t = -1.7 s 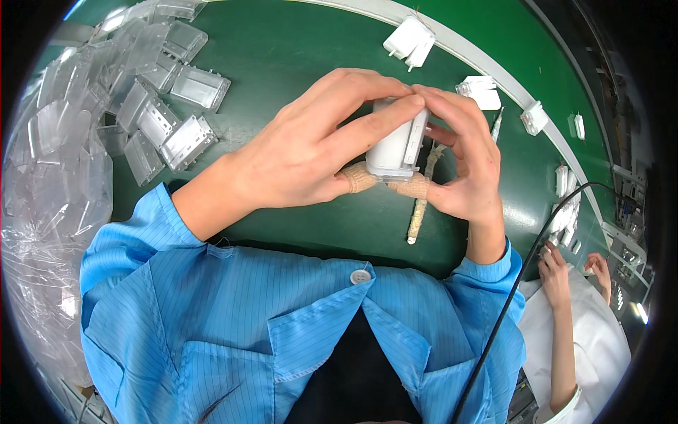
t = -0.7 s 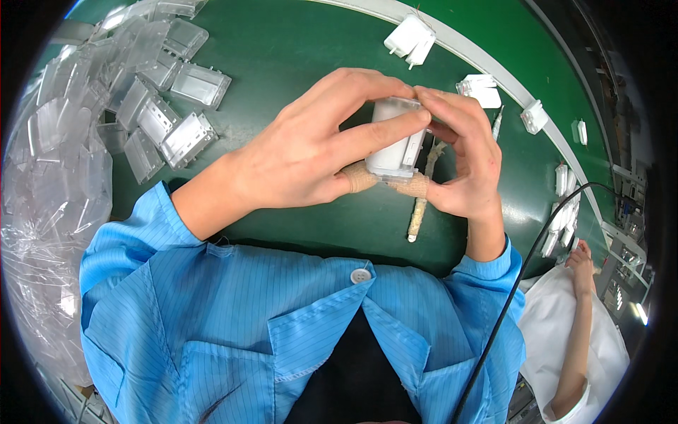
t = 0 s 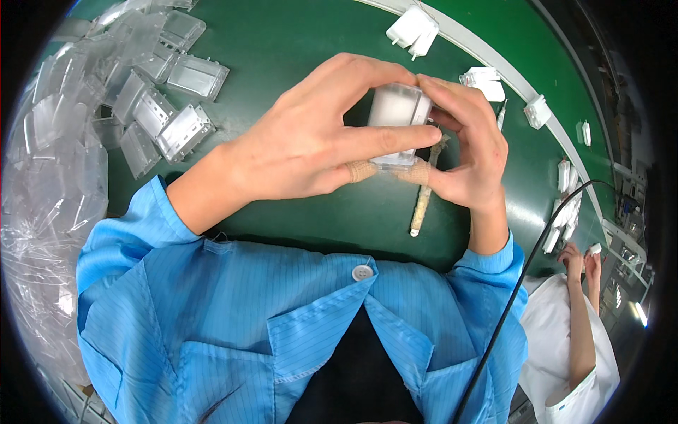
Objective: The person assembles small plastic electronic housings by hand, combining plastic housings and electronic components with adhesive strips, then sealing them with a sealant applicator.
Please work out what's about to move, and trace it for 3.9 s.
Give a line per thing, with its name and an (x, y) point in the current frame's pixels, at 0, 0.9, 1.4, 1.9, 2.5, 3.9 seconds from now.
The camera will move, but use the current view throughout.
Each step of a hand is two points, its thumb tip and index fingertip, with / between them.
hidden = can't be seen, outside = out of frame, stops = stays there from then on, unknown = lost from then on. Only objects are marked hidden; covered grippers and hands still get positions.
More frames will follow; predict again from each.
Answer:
clear plastic housing: (397, 123) (381, 82) (381, 93) stops
white component with clear cap: (393, 122) (394, 93) (401, 101) (402, 107) (401, 108) (392, 91)
small white block: hidden (381, 67) (380, 82) (379, 91) (377, 92) (396, 110)
left hand: (375, 159)/(430, 134) (376, 91)/(375, 52) (383, 110)/(388, 80) (394, 116)/(393, 92) (392, 114)/(394, 91) (387, 125)/(388, 84)
right hand: (397, 160)/(422, 82) (418, 124)/(420, 77) (447, 109)/(429, 85) (445, 117)/(428, 92) (440, 121)/(425, 95) (431, 121)/(424, 91)

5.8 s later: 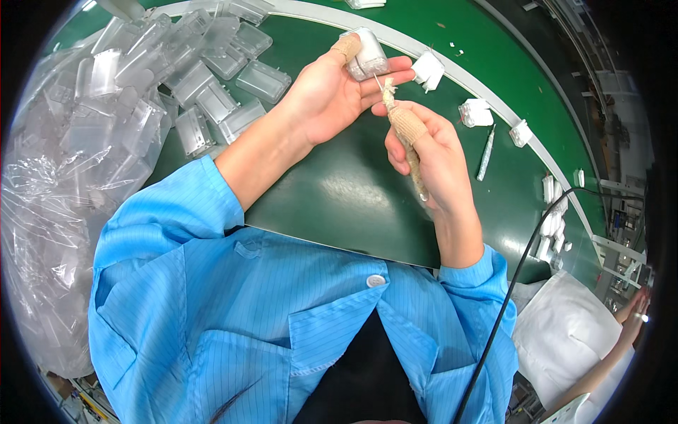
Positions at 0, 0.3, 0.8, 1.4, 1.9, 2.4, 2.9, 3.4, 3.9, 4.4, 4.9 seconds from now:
clear plastic housing: (367, 57) (366, 54) (388, 79) (384, 83) (369, 69) (379, 76) (383, 76) (389, 83) (395, 88) (398, 90) (385, 88)
white component with clear cap: (368, 49) (369, 47) (390, 66) (386, 69) (371, 60) (381, 66) (383, 63) (385, 61) (394, 63) (410, 77) (386, 73)
small white block: hidden hidden (372, 71) (371, 90) (357, 74) (368, 87) (367, 73) (367, 65) (376, 71) (392, 84) hidden
tape-wrapped pick tool: (406, 143) (407, 142) (409, 157) (407, 155) (400, 154) (400, 156) (395, 144) (391, 140) (391, 146) (442, 178) (413, 165)
left hand: (353, 36)/(387, 48) (358, 36)/(389, 49) (394, 73)/(405, 75) (390, 53)/(408, 67) (364, 35)/(390, 58) (378, 42)/(402, 60) (386, 46)/(408, 63) (391, 54)/(410, 63) (409, 81)/(414, 74) (419, 105)/(418, 83) (385, 59)/(410, 80)
right hand: (395, 112)/(373, 111) (396, 112)/(373, 111) (401, 122)/(380, 127) (405, 121)/(385, 120) (386, 127)/(367, 131) (389, 144)/(375, 135) (386, 139)/(386, 125) (386, 140)/(385, 132) (384, 135)/(379, 132) (431, 168)/(425, 162) (400, 154)/(389, 155)

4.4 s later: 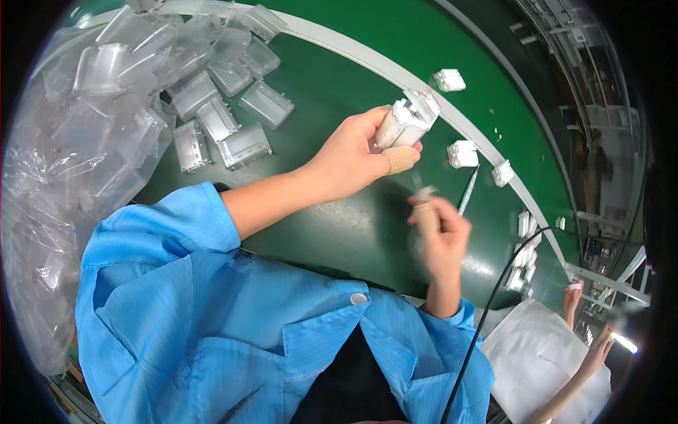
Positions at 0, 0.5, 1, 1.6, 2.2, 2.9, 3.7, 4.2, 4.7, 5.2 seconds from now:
clear plastic housing: (396, 131) (390, 130) (387, 125) (392, 140) (393, 139) (391, 142) (387, 138) (397, 148) (395, 178) (387, 175)
white component with clear cap: (409, 120) (387, 114) (384, 110) (389, 116) (391, 116) (387, 117) (386, 115) (402, 119) (416, 183) (411, 180)
small white block: (391, 125) hidden hidden (371, 121) (371, 114) (368, 118) (369, 121) (384, 127) (406, 175) (403, 174)
tape-wrapped pick tool: (426, 217) (398, 205) (397, 210) (389, 208) (394, 196) (392, 204) (390, 204) (395, 211) (412, 225) (412, 225)
left hand: (414, 150)/(415, 125) (389, 101)/(407, 121) (385, 98)/(407, 115) (397, 126)/(408, 124) (385, 111)/(417, 130) (392, 119)/(412, 129) (393, 123)/(407, 127) (407, 141)/(409, 135) (401, 202)/(397, 177) (391, 200)/(382, 181)
right hand: (415, 205)/(410, 199) (389, 191)/(379, 191) (389, 193)/(377, 194) (392, 182)/(376, 184) (388, 185)/(385, 178) (389, 189)/(378, 183) (392, 179)/(375, 181) (397, 193)/(382, 192) (432, 204)/(452, 153) (423, 193)/(424, 177)

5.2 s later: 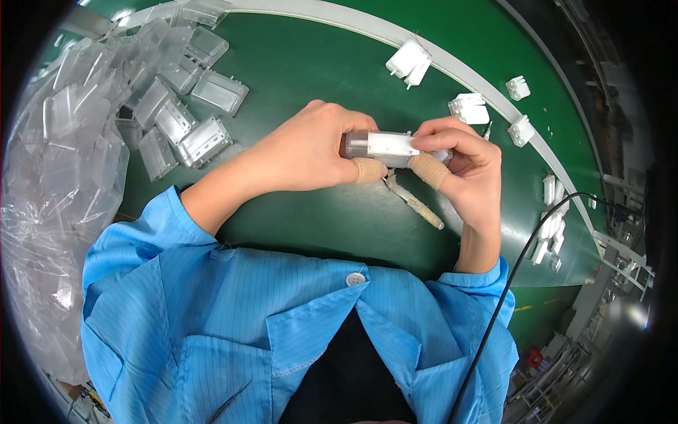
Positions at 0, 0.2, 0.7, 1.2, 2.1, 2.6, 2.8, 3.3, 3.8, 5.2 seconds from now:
clear plastic housing: (368, 146) (356, 135) (297, 178) stops
white component with clear cap: (399, 149) (402, 144) (392, 126) (379, 130) (403, 140) (395, 135) (376, 131) (379, 123) (409, 116) (384, 130)
small white block: (389, 143) (398, 133) (383, 117) (365, 120) hidden hidden (364, 114) (366, 110) (406, 100) (377, 119)
left hand: (377, 175)/(367, 153) (366, 164)/(353, 147) (391, 151)/(409, 99) (391, 131)/(399, 107) (382, 143)/(389, 134) (385, 147)/(392, 130) (381, 156)/(389, 93) (372, 140)/(387, 108) (355, 118)/(370, 90) (380, 156)/(390, 111)
right hand: (416, 163)/(414, 144) (423, 153)/(425, 133) (407, 154)/(418, 109) (414, 150)/(414, 107) (404, 163)/(408, 123) (401, 157)/(405, 123) (411, 142)/(409, 112) (409, 150)/(408, 109) (426, 139)/(425, 104) (392, 157)/(403, 110)

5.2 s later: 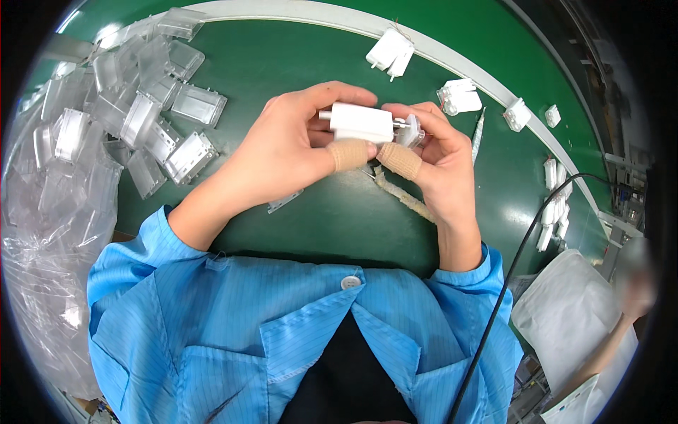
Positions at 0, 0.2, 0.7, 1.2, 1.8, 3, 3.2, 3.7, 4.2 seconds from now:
white component with clear cap: (370, 127) (365, 123) (382, 124) (384, 125) (381, 123) (372, 116) (365, 114) (377, 115) (368, 112)
small white block: (361, 116) (352, 112) (358, 102) (367, 109) (356, 103) (333, 92) (329, 91) (360, 80) (354, 80)
left hand: (367, 155)/(375, 106) (361, 145)/(365, 108) (346, 127)/(367, 91) (347, 126)/(366, 96) (348, 132)/(369, 92) (351, 130)/(359, 70) (348, 133)/(357, 71) (366, 144)/(358, 43) (361, 126)/(341, 38)
right hand: (381, 155)/(389, 104) (408, 141)/(402, 98) (434, 128)/(415, 100) (433, 128)/(414, 98) (417, 132)/(416, 105) (428, 118)/(415, 100) (419, 123)/(412, 103) (430, 121)/(417, 122) (421, 125)/(410, 125)

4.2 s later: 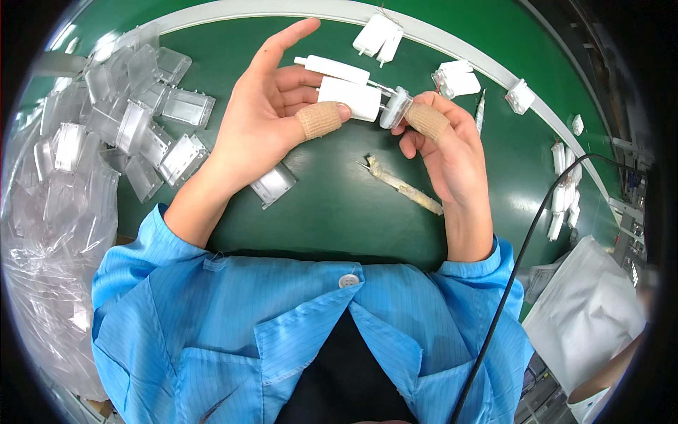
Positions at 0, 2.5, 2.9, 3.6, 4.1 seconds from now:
white component with clear cap: (355, 101) (377, 112) (364, 118) (363, 123) (358, 113)
small white block: (337, 70) (357, 99) (350, 108) (348, 119) (335, 115)
left hand: (347, 116)/(320, 28) (351, 124)/(348, 104) (353, 132)/(348, 118) (352, 130)/(350, 122) (351, 137)/(362, 92)
right hand: (413, 110)/(401, 112) (399, 134)/(401, 101) (387, 140)/(388, 105) (382, 145)/(387, 110) (376, 149)/(394, 108)

